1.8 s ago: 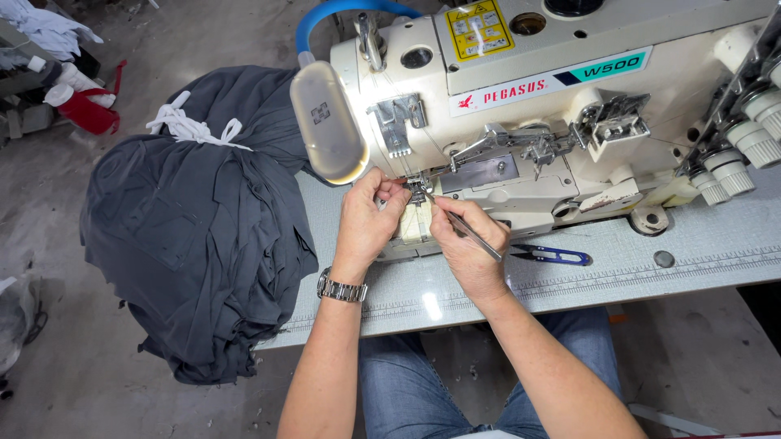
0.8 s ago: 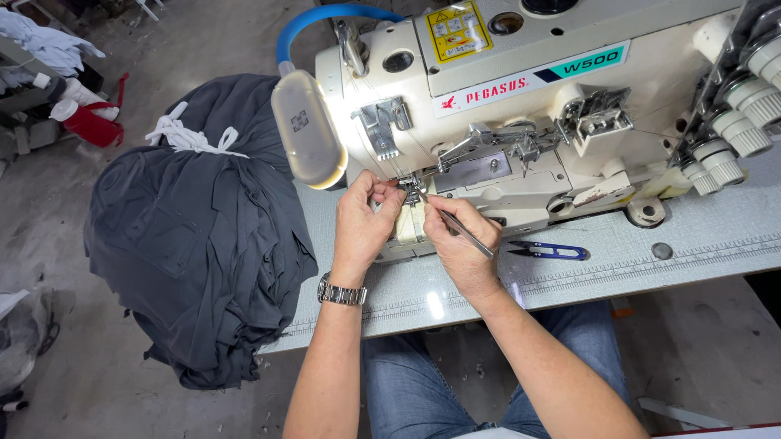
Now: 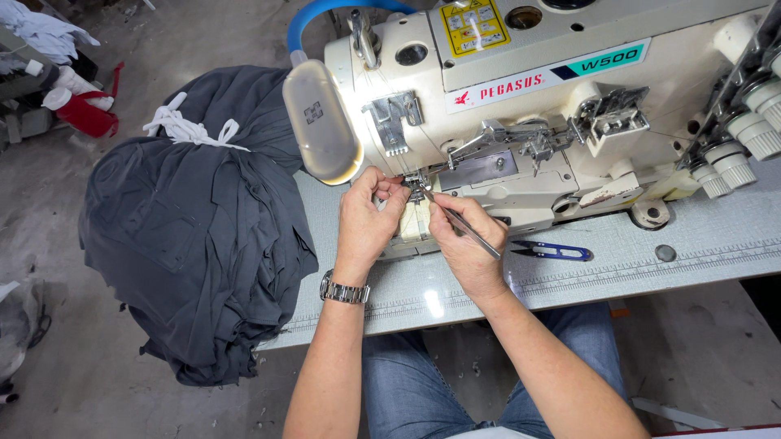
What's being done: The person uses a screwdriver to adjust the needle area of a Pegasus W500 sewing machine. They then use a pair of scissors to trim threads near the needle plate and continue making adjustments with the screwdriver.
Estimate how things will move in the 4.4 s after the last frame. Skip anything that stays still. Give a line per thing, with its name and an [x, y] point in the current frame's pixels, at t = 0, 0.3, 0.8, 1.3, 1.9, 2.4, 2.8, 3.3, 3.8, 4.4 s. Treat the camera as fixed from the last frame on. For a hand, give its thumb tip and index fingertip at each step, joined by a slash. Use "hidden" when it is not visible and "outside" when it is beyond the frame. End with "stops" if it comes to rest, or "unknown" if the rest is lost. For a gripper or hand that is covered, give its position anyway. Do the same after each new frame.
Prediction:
metal tweezers: [466, 227] [467, 227] [472, 223] [493, 244] [484, 255] [490, 251] [552, 276] [546, 286] [544, 292] [542, 303]
lamp with blue gooseneck: [321, 122] [321, 122] [321, 122] [321, 122] [321, 122] [321, 122] [321, 122] [321, 122] [320, 182] [348, 190]
left hand: [405, 193]/[399, 183] [406, 193]/[400, 183] [404, 194]/[400, 184] [408, 230]/[394, 209] [427, 273]/[425, 286] [425, 263]/[441, 237] [472, 272]/[471, 276] [388, 188]/[285, 127] [344, 187]/[309, 111] [382, 215]/[300, 139]
right hand: [435, 209]/[437, 197] [436, 210]/[438, 198] [439, 207]/[444, 196] [447, 230]/[455, 220] [456, 240]/[438, 228] [461, 264]/[449, 265] [523, 286]/[509, 291] [520, 294]/[510, 305] [520, 297]/[519, 314] [512, 309]/[501, 322]

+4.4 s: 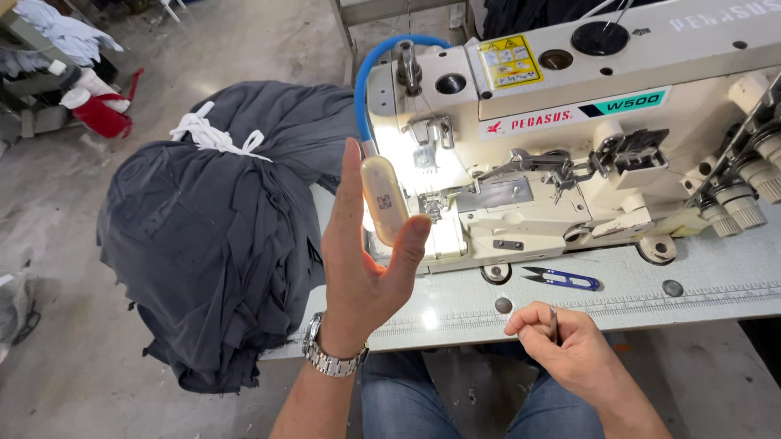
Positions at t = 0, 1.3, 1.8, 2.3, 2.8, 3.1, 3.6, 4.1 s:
metal tweezers: [554, 326] [569, 297] [484, 324] [460, 325] [470, 279] [458, 277] [461, 271] hidden
blue thread snips: [563, 279] [559, 268] [463, 290] [446, 265] [445, 275] [429, 256] [433, 255] [520, 280]
left hand: [423, 225]/[350, 150] [428, 229]/[428, 241] [429, 231]/[429, 238] [429, 233]/[434, 243] [430, 226]/[435, 234] [418, 230]/[423, 239] stops
right hand: [524, 330]/[513, 342] [589, 284]/[570, 270] [466, 276]/[450, 297] [451, 244]/[434, 268] [447, 255]/[429, 276] [433, 256]/[419, 275] [437, 250]/[422, 273] [519, 287]/[520, 287]

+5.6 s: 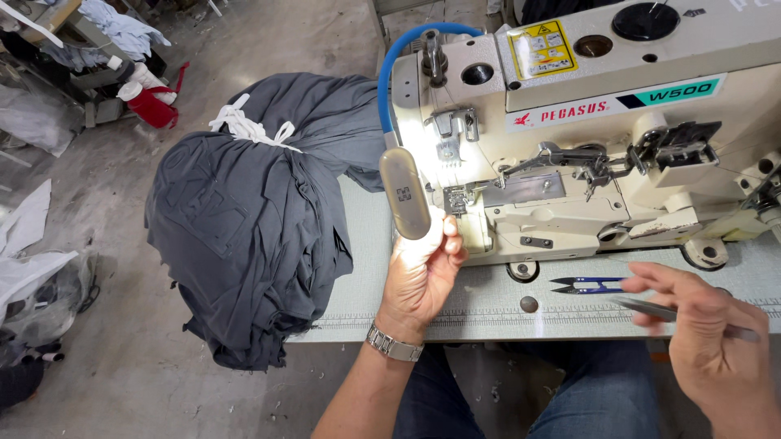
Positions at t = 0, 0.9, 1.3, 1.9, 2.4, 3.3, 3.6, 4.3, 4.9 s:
metal tweezers: [683, 318] [492, 282] [490, 283] [512, 262] [512, 244] stops
left hand: [443, 229]/[437, 215] [442, 231]/[446, 223] [442, 233]/[444, 224] [391, 238]/[368, 217] [443, 202]/[430, 192] [455, 198]/[451, 187] [458, 200]/[448, 191] stops
right hand: [690, 288]/[640, 267] [459, 263]/[465, 248] [458, 263]/[463, 250] [483, 242]/[487, 232] [485, 223]/[488, 214] [488, 227]/[489, 217] stops

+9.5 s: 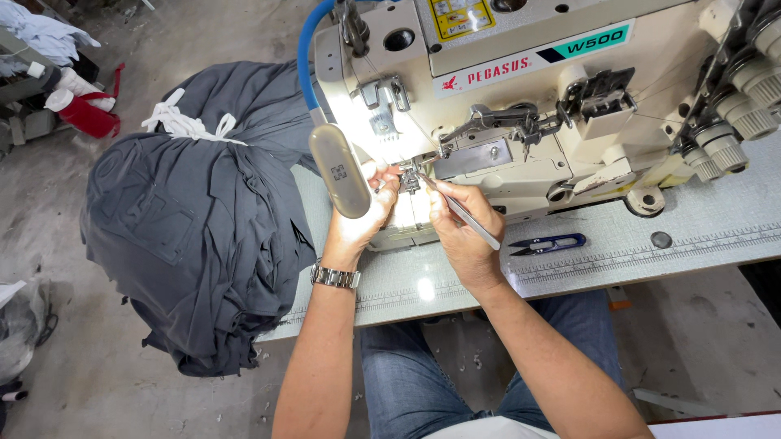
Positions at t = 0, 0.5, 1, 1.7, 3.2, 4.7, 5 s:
metal tweezers: [465, 216] [463, 202] [463, 201] [461, 209] [515, 229] [576, 228] [507, 193]
left hand: [401, 187]/[402, 174] [400, 186]/[401, 172] [398, 185]/[402, 173] [397, 186]/[400, 174] [386, 190]/[377, 177] [346, 217]/[343, 224] [335, 215]/[334, 225]
right hand: [436, 198]/[441, 187] [432, 190]/[436, 177] [433, 192]/[434, 179] [432, 194]/[436, 181] [482, 206]/[486, 198] [538, 203]/[546, 194] [519, 199]/[506, 183]

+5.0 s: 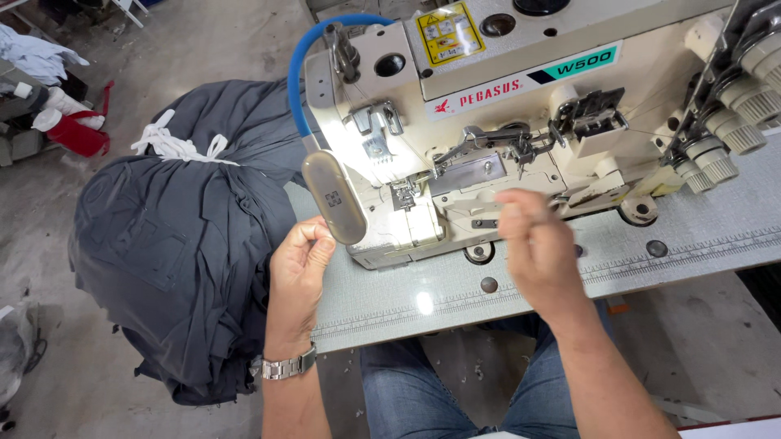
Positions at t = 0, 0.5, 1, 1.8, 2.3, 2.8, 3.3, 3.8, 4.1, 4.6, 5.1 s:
metal tweezers: [503, 207] [443, 205] [467, 199] [476, 199] [479, 195] [478, 240] [490, 251] [552, 287] [548, 276] [595, 269] [451, 289]
blue thread snips: [554, 258] [554, 258] [554, 258] [554, 258] [554, 258] [554, 258] [554, 258] [554, 258] [541, 250] [554, 263] [426, 262]
left hand: [331, 234]/[331, 244] [328, 229]/[322, 224] [392, 193]/[395, 209] [399, 206]/[398, 215] [421, 199]/[420, 201] [443, 288]/[449, 285] [421, 268]/[429, 245] [432, 277]/[439, 281] [416, 235]/[413, 235] [401, 212]/[397, 222] [400, 210]/[400, 216]
right hand: [515, 214]/[500, 197] [438, 206]/[435, 204] [463, 198]/[459, 196] [474, 186]/[478, 193] [479, 186]/[480, 189] [445, 243]/[433, 228] [462, 258]/[445, 260] [526, 298]/[508, 306] [576, 272]/[538, 241] [555, 264]/[538, 272] [429, 249]/[418, 273]

